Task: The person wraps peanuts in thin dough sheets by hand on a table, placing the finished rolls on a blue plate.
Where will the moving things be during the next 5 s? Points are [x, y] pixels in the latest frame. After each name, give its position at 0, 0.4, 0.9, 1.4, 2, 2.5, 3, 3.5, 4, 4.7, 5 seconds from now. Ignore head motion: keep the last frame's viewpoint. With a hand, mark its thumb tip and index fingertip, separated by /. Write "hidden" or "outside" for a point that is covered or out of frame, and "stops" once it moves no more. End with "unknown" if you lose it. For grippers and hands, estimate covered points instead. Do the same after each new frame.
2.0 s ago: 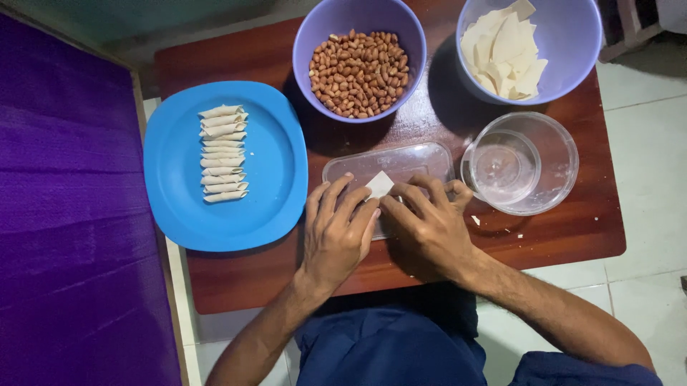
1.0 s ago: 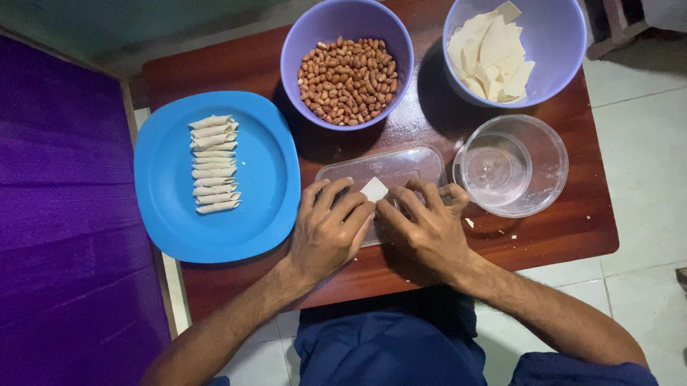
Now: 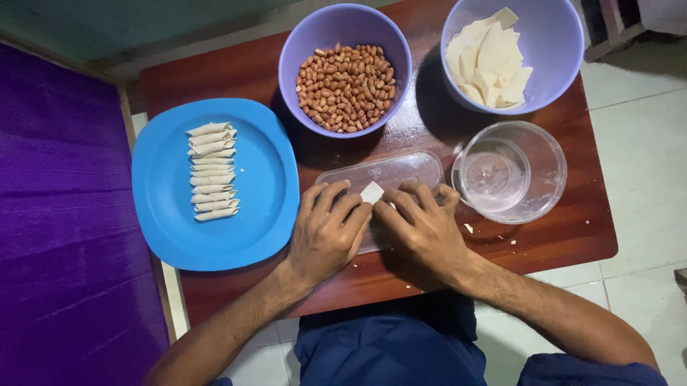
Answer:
thin white dough wrapper: [371, 195] [369, 192] [372, 189] [373, 189] [371, 189] [365, 193] [363, 197] [359, 180] [384, 184] [375, 183] [371, 185]
left hand: [369, 211]/[369, 208] [368, 209]/[368, 205] [367, 202]/[369, 199] [365, 202]/[366, 199] [366, 198]/[365, 195] [374, 214]/[369, 215] [370, 211]/[374, 200] [361, 187]/[371, 182] [384, 187]/[392, 182] [374, 185]/[383, 188] [369, 187]/[381, 197]
right hand: [380, 218]/[370, 208] [384, 209]/[374, 203] [380, 204]/[373, 199] [383, 202]/[376, 196] [381, 195]/[375, 189] [381, 192]/[373, 190] [378, 204]/[376, 202] [383, 194]/[380, 186] [410, 206]/[419, 179] [451, 242]/[497, 180] [473, 232]/[512, 194]

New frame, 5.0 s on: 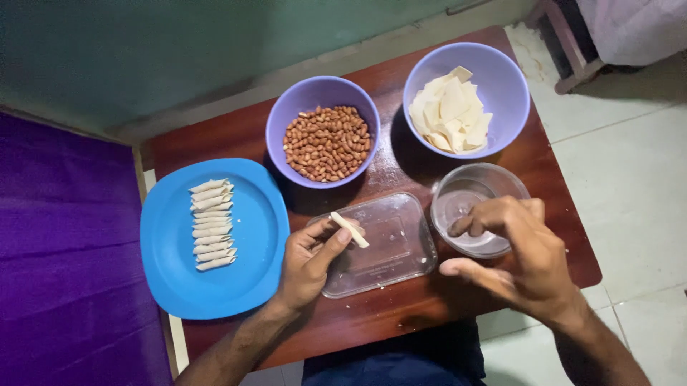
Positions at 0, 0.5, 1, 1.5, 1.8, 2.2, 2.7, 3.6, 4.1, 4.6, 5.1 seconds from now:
thin white dough wrapper: [350, 229] [330, 239] [325, 239] [327, 239] [327, 236] [325, 233] [322, 238] [320, 239] [318, 242] [320, 243] [325, 244]
left hand: [348, 231]/[361, 240] [333, 239]/[339, 242] [324, 235]/[334, 243] [325, 236]/[335, 241] [328, 239]/[333, 237] [326, 236]/[327, 231] [330, 243]/[326, 234] [331, 244]/[323, 230] [332, 251]/[315, 226] [334, 255]/[315, 228] [328, 251]/[308, 226]
right hand: [443, 269]/[474, 231] [345, 266]/[354, 261] [351, 270]/[362, 275] [354, 272]/[356, 253] [349, 246]/[327, 226] [347, 251]/[324, 229] [339, 248]/[328, 228] [342, 256]/[329, 246] [345, 259]/[331, 253] [347, 267]/[334, 261] [348, 261]/[341, 245]

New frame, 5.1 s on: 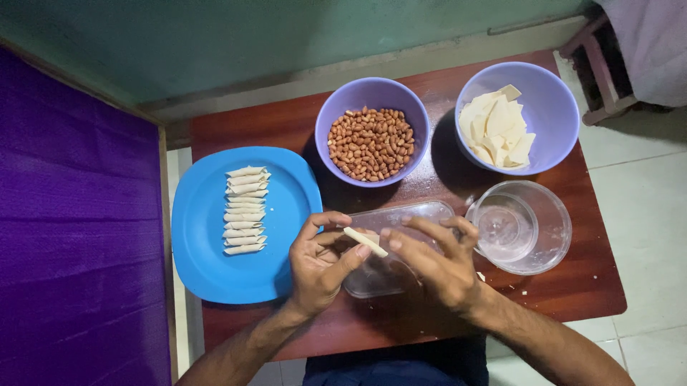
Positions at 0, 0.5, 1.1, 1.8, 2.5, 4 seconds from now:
thin white dough wrapper: [365, 241] [362, 235] [368, 244] [376, 255] [376, 255] [375, 250]
left hand: [368, 249]/[349, 222] [367, 242]/[344, 222] [378, 250]/[357, 227] [386, 262]/[379, 248] [384, 264]/[369, 241] [377, 255]/[359, 243]
right hand: [392, 260]/[390, 243] [372, 271]/[366, 226] [388, 253]/[377, 250] [390, 256]/[390, 256] [395, 262]/[401, 259] [404, 253]/[405, 239]

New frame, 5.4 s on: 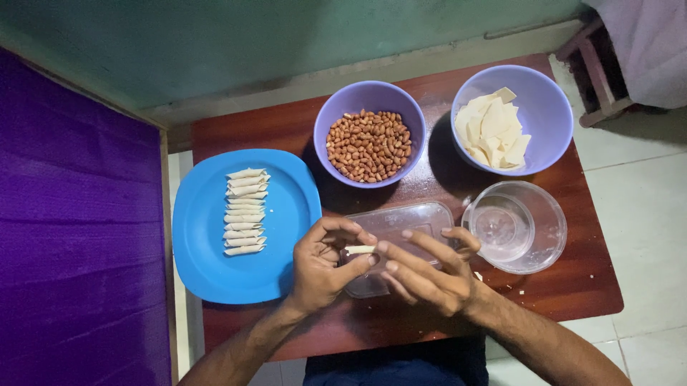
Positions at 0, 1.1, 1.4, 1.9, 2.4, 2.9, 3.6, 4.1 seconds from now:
thin white dough wrapper: [366, 250] [377, 255] [381, 254] [383, 252] [383, 251] [383, 250] [371, 253] [363, 245]
left hand: [377, 260]/[357, 230] [383, 260]/[369, 248] [382, 257]/[373, 255] [377, 251]/[377, 255] [381, 255]/[378, 251] [381, 255]/[378, 251] [375, 257]/[371, 247] [364, 251]/[360, 249]
right hand: [389, 274]/[384, 268] [385, 266]/[390, 230] [382, 263]/[384, 231] [382, 264]/[385, 232] [387, 262]/[389, 231] [389, 258]/[391, 230] [386, 256]/[389, 227] [374, 251]/[372, 214]

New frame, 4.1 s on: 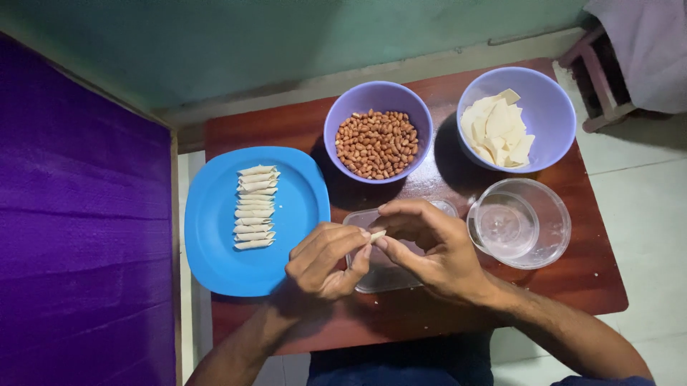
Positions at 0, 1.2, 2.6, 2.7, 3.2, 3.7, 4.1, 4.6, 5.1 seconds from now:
thin white dough wrapper: [374, 237] [373, 233] [363, 248] stops
left hand: [375, 242]/[371, 240] [371, 238]/[369, 239] [372, 259]/[347, 231] [372, 260]/[347, 231] [372, 260]/[345, 226] [374, 258]/[345, 227] [377, 259]/[350, 223] [369, 252]/[344, 227] [371, 259]/[345, 230]
right hand: [383, 244]/[381, 208] [385, 235]/[385, 204] [382, 254]/[383, 233] [381, 257]/[385, 231] [386, 265]/[372, 255] [374, 252]/[369, 251] [376, 251]/[377, 253] [378, 260]/[391, 255] [384, 263]/[391, 252]

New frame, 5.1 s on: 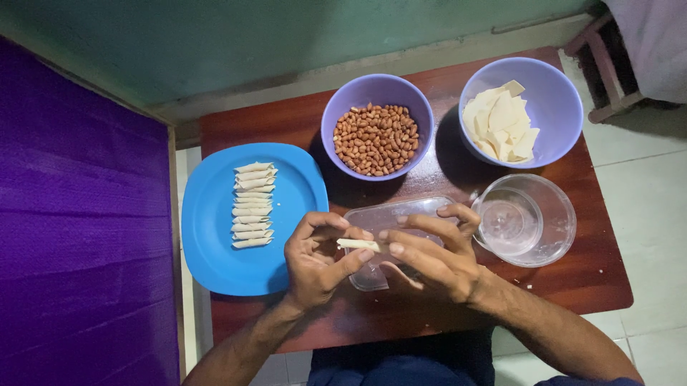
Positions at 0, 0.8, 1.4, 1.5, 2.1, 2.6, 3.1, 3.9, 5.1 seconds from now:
thin white dough wrapper: [362, 246] [363, 243] [376, 240] [379, 240] [400, 242] [400, 244] [401, 242] [399, 248] [406, 259]
left hand: [371, 257]/[344, 227] [370, 253]/[344, 221] [378, 247]/[353, 215] [382, 248]/[356, 215] [405, 256]/[383, 211] [405, 255]/[381, 211] [404, 252]/[368, 224] [409, 261]/[371, 227] [408, 268]/[406, 253]
right hand: [384, 261]/[390, 251] [425, 277]/[422, 243] [481, 272]/[505, 252] [474, 273]/[503, 250] [435, 286]/[451, 284] [427, 289]/[451, 281] [404, 270]/[410, 225] [419, 254]/[408, 260] [415, 266]/[429, 250]

